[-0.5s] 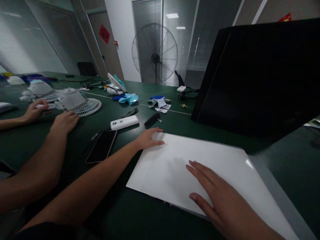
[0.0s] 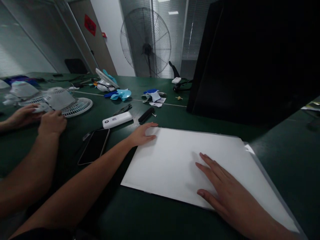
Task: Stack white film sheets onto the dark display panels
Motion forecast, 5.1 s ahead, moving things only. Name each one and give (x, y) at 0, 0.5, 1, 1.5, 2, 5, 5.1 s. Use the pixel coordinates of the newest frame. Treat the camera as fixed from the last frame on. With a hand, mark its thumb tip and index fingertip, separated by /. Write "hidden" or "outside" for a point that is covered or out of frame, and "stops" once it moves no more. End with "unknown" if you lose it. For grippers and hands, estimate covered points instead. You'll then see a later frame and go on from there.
glossy translucent film sheet: (196, 167) (194, 165) (193, 163) (196, 159) (201, 154) outside outside
opaque white film sheet: (193, 167) (193, 167) (193, 167) (195, 161) (201, 156) outside outside
dark display panel: hidden hidden hidden (195, 196) (195, 196) (200, 197) (198, 189)
left hand: (157, 137)/(157, 125) (150, 136)/(157, 127) (154, 134)/(159, 127) (154, 131)/(158, 129) (146, 139)/(157, 135) (157, 125)/(162, 126) (159, 130)/(163, 132)
right hand: (199, 192)/(197, 165) (197, 211)/(186, 182) (208, 225)/(189, 208) (218, 217)/(199, 203) (229, 198)/(214, 190) unknown

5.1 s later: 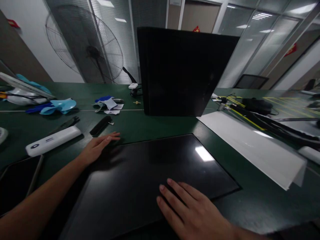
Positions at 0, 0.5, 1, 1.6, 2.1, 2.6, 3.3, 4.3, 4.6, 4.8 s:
glossy translucent film sheet: (250, 143) (248, 141) (232, 130) (165, 153) (155, 157) (157, 157) (157, 157) hidden hidden hidden
translucent film sheet: hidden hidden hidden hidden hidden (237, 134) (174, 152) (157, 157) stops
frosted film sheet with tabs: hidden hidden hidden hidden hidden hidden hidden hidden (216, 125) (212, 131)
dark display panel: (153, 177) (155, 161) (155, 161) (155, 161) hidden hidden hidden hidden hidden hidden
left hand: (113, 138)/(121, 139) (122, 150)/(122, 137) (122, 145)/(119, 134) (118, 141)/(118, 135) (117, 144)/(118, 136) (118, 143)/(115, 135) (115, 138)/(117, 137) (119, 145)/(117, 137) stops
right hand: (168, 227)/(158, 205) (212, 126)/(217, 123) (215, 131)/(217, 129) (152, 205)/(142, 179) (182, 147)/(181, 140) (219, 132)/(227, 130) (166, 177)/(162, 156) (216, 130)/(226, 126) (217, 131)/(223, 131) (205, 136)/(210, 137)

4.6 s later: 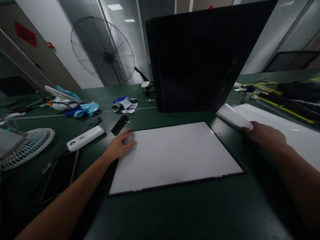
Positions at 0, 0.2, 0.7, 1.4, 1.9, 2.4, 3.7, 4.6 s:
frosted film sheet with tabs: (240, 119) (236, 125) (180, 160) (171, 156) (172, 155) (172, 155) hidden hidden
opaque white film sheet: (285, 132) (285, 132) (285, 132) (285, 132) (278, 132) (285, 136) (165, 152) (166, 152)
right hand: (241, 126)/(250, 126) (226, 131)/(233, 132) (176, 193)/(169, 165) (196, 147)/(193, 138) (245, 126)/(254, 125) (245, 129)/(254, 132) (181, 189)/(175, 156) (181, 186)/(171, 173)

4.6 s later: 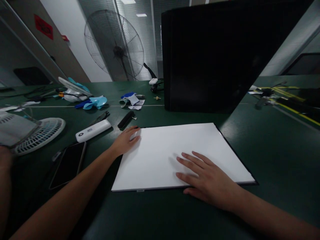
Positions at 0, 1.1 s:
opaque white film sheet: (179, 155) (188, 146)
left hand: (140, 136)/(140, 130) (137, 149)/(143, 137)
right hand: (187, 189)/(177, 175) (227, 189)/(207, 178)

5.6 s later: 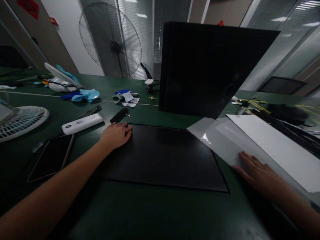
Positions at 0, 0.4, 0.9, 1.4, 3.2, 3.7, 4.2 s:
glossy translucent film sheet: (245, 155) (204, 155) (162, 151) (163, 146) (168, 151) stops
translucent film sheet: hidden (252, 151) (252, 151) (252, 151) hidden hidden (191, 143)
left hand: (131, 132)/(132, 129) (130, 134)/(129, 127) (128, 128)/(130, 122) (125, 124)/(129, 120) (128, 137)/(131, 127) (127, 138)/(130, 128) (127, 134)/(128, 123)
right hand: (237, 169)/(239, 156) (209, 181)/(206, 158) (183, 182)/(172, 156) (181, 169)/(171, 149) unknown

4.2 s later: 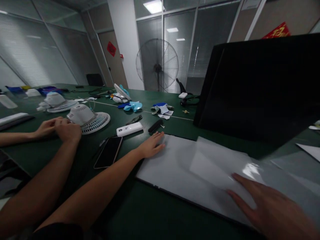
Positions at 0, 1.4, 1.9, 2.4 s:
translucent film sheet: (247, 180) hidden (203, 175) (203, 175)
frosted film sheet with tabs: (300, 167) (300, 167) (300, 167) (316, 173)

